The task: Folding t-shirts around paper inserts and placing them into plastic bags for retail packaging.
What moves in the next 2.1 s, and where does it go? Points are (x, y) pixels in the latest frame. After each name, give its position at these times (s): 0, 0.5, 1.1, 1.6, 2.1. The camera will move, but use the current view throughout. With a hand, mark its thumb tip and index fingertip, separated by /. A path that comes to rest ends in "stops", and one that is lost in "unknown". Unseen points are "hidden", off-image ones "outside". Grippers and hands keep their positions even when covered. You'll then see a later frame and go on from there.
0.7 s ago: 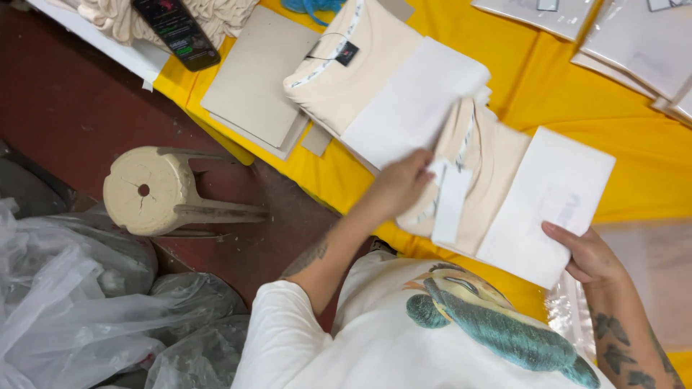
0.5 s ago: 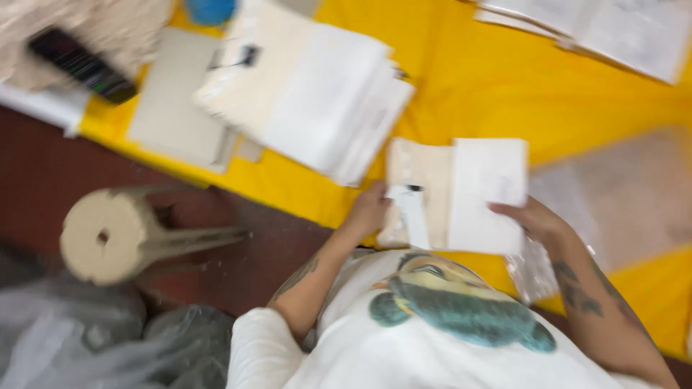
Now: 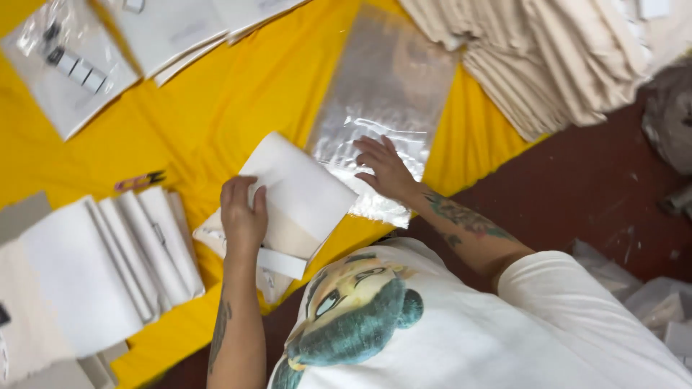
left hand: (262, 190)/(254, 181) (285, 162)/(263, 148) (362, 122)/(349, 127) (347, 117)/(344, 120) (335, 126)/(344, 132)
right hand: (353, 176)/(356, 163) (371, 125)/(363, 131) (371, 118)/(365, 123) (377, 107)/(373, 111) (388, 109)/(384, 113)

